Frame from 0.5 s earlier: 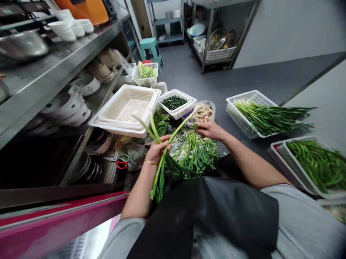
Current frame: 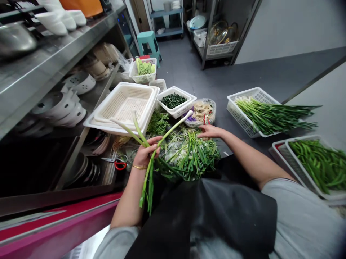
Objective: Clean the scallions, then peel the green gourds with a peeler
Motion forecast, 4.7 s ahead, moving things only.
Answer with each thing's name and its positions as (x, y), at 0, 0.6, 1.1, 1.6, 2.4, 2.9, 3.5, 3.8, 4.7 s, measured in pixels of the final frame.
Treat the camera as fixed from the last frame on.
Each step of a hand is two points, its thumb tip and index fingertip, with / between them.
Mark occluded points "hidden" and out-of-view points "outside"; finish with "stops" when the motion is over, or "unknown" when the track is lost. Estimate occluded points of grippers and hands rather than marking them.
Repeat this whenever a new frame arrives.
bunch of scallions: (151, 150) (159, 137) (146, 129) (170, 137) (163, 142) (176, 141) (163, 141) (164, 138) (152, 135)
left hand: (157, 146)/(161, 138) (160, 133)/(162, 133) (152, 130)/(153, 126) (178, 134)/(177, 134) (174, 143)/(173, 139) (184, 143)/(184, 141) (169, 139)/(172, 137) (173, 137)/(170, 137) (157, 133)/(158, 132)
right hand: (196, 133)/(195, 128) (189, 112)/(187, 114) (192, 140)/(194, 141) (188, 141)/(191, 139) (313, 71)/(296, 87) (184, 133)/(183, 131) (194, 119)/(192, 124) (181, 122)/(182, 124) (190, 142)/(193, 142)

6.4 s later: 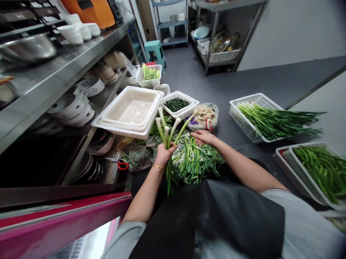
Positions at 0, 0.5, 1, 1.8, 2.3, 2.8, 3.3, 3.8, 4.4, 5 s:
bunch of scallions: (168, 145) (163, 145) (170, 132) (172, 141) (169, 142) (158, 140) (154, 134) (164, 136) (181, 144) (166, 147)
left hand: (179, 147)/(176, 146) (173, 143)/(171, 143) (179, 133)/(177, 131) (184, 142)/(179, 142) (178, 140)/(178, 142) (164, 138)/(163, 134) (162, 135)/(163, 134) (172, 134)/(171, 135) (190, 149)/(187, 146) (174, 148)/(173, 148)
right hand: (190, 134)/(194, 137) (193, 138)/(192, 139) (176, 121)/(174, 120) (182, 132)/(185, 135) (188, 129)/(189, 133) (212, 144)/(215, 145) (183, 142)/(186, 142) (178, 140)/(181, 136) (185, 143)/(189, 146) (213, 128)/(218, 133)

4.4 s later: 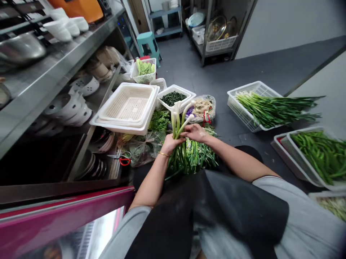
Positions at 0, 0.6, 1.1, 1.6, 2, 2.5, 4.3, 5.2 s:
bunch of scallions: (176, 135) (162, 140) (167, 142) (166, 140) (164, 133) (162, 137) (166, 130) (172, 141)
left hand: (186, 140)/(183, 137) (170, 139)/(170, 139) (171, 147)/(176, 146) (173, 138)/(174, 134) (170, 131)/(169, 130) (171, 138)/(172, 134) (174, 129)/(172, 129) (183, 144)/(180, 142)
right hand: (180, 134)/(184, 137) (208, 118)/(213, 122) (187, 130)/(186, 131) (198, 128)/(202, 130) (170, 133)/(171, 136) (191, 120)/(191, 121) (175, 127)/(180, 129) (218, 103)/(218, 107)

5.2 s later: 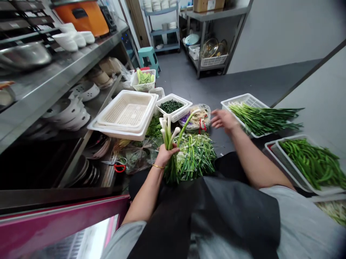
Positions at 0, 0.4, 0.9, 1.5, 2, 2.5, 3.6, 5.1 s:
bunch of scallions: (169, 146) (168, 148) (170, 149) (166, 147) (171, 146) (170, 145) (169, 146) (175, 153)
right hand: (211, 111)/(211, 115) (201, 125)/(202, 127) (181, 131)/(183, 134) (183, 136)/(182, 132) (178, 133)/(185, 137) (174, 144)/(182, 148) (173, 139)/(178, 143) (182, 133)/(185, 138)

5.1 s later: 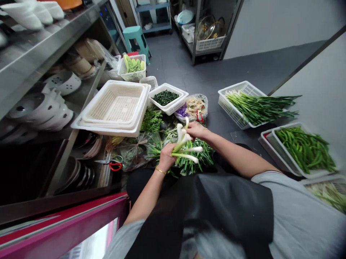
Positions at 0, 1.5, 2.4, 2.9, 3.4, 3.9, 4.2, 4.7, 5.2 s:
bunch of scallions: (174, 149) (163, 148) (207, 113) (240, 104) (239, 104) (239, 104) hidden hidden hidden
small bunch of scallions: hidden hidden hidden hidden hidden (186, 135) (166, 124) (162, 135) (160, 127)
left hand: (180, 151)/(177, 150) (171, 149)/(169, 144) (174, 129)/(173, 126) (172, 136)/(171, 137) (179, 147)/(177, 145) (156, 124)/(157, 124) (166, 119)/(165, 112) (161, 139)/(162, 139) (159, 122)/(159, 123)
right hand: (181, 130)/(185, 135) (186, 155)/(190, 158) (220, 115)/(216, 110) (225, 103)/(230, 103) unknown

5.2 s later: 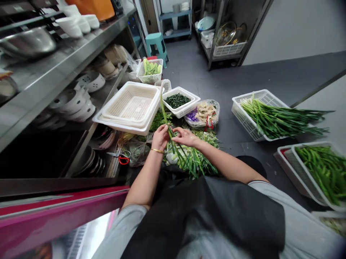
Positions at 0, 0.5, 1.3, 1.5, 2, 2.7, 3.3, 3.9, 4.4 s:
small bunch of scallions: (168, 128) (148, 127) (171, 132) (173, 134) (173, 134) (153, 138) (168, 145) (154, 129) (166, 136)
left hand: (168, 124)/(168, 124) (151, 122)/(152, 126) (179, 130)/(178, 132) (180, 133)/(182, 130) (183, 137)/(179, 133) (160, 144)/(161, 143) (177, 146)/(173, 148) (158, 123)/(158, 124) (175, 132)/(174, 134)
right hand: (175, 137)/(174, 131) (191, 145)/(192, 146) (176, 136)/(178, 135) (186, 132)/(189, 134) (200, 134)/(203, 132) (262, 134)/(261, 141) (192, 127)/(191, 129) (189, 139)/(190, 139) (183, 140)/(186, 144)

